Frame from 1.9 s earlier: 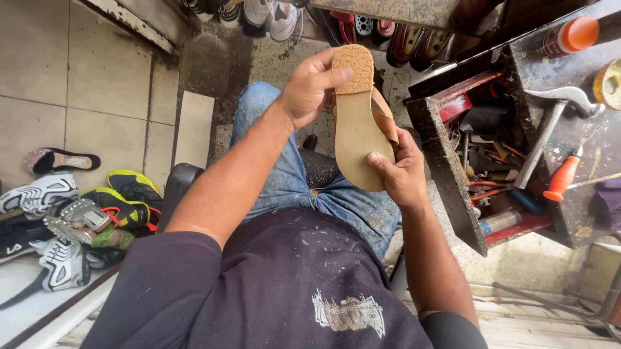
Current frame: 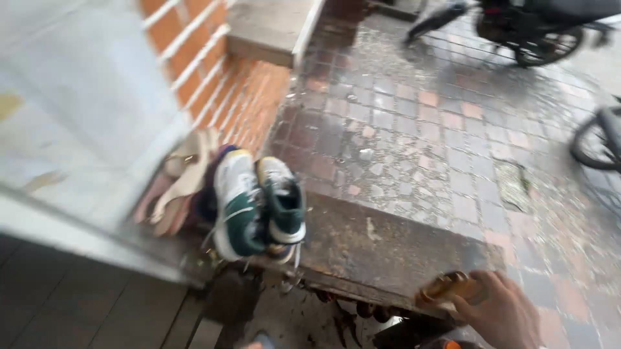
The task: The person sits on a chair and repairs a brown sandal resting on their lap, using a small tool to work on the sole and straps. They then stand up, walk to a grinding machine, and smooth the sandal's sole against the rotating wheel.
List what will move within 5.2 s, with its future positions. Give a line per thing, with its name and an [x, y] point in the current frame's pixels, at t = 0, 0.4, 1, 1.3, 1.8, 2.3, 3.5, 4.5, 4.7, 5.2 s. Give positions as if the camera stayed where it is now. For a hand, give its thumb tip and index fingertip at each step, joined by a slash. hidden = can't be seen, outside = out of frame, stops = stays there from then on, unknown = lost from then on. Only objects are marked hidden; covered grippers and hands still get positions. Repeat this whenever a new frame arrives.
brown strappy sandal: [452, 291] [312, 318] outside outside outside outside outside outside stops
brown strappy sandal: hidden [236, 323] outside outside outside outside outside outside stops
left hand: [266, 348]/outside outside/[217, 347] outside outside outside outside outside outside outside outside
right hand: [454, 302]/[469, 277] [320, 336]/[306, 280] [105, 345]/[78, 328] outside outside outside outside outside outside outside

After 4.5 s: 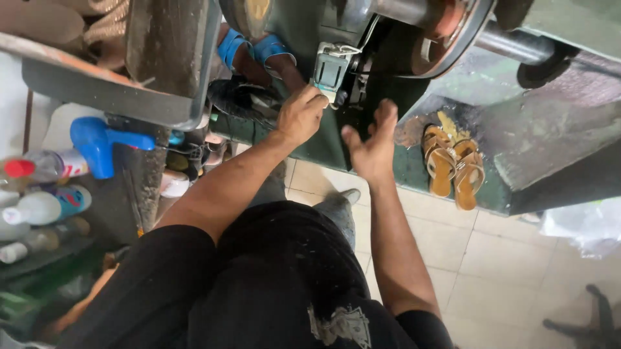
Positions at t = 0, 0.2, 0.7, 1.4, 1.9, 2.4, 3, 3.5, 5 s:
brown strappy sandal: [439, 160] [439, 160] [439, 160] [439, 160] [439, 160] [446, 158] [506, 189] [588, 200] outside
left hand: [321, 103]/[324, 104] [323, 100]/[323, 104] [320, 81]/[321, 89] [323, 71]/[320, 75] [310, 72]/[305, 74] [348, 94]/[331, 71] [477, 212]/[506, 174] [552, 206]/[606, 185] outside
right hand: [346, 130]/[391, 102] [360, 84]/[410, 74] [393, 58]/[393, 72] [373, 198]/[378, 192] [394, 191]/[398, 186] [429, 187]/[446, 184] [486, 199]/[526, 171] [563, 207]/[583, 196] outside

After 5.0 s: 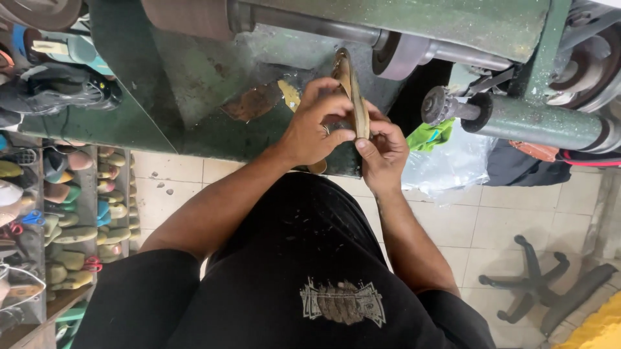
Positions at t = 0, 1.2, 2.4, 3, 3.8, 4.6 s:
brown strappy sandal: [351, 95] [369, 83] [367, 83] [367, 84] [367, 78] [367, 87]
left hand: [355, 132]/[351, 102] [365, 107]/[360, 73] [367, 106]/[363, 77] [366, 114]/[362, 81] [365, 102]/[362, 74] [366, 117]/[365, 82]
right hand: [357, 137]/[369, 119] [364, 116]/[379, 93] [367, 114]/[380, 93] [367, 120]/[381, 95] [365, 109]/[378, 88] [369, 123]/[382, 95]

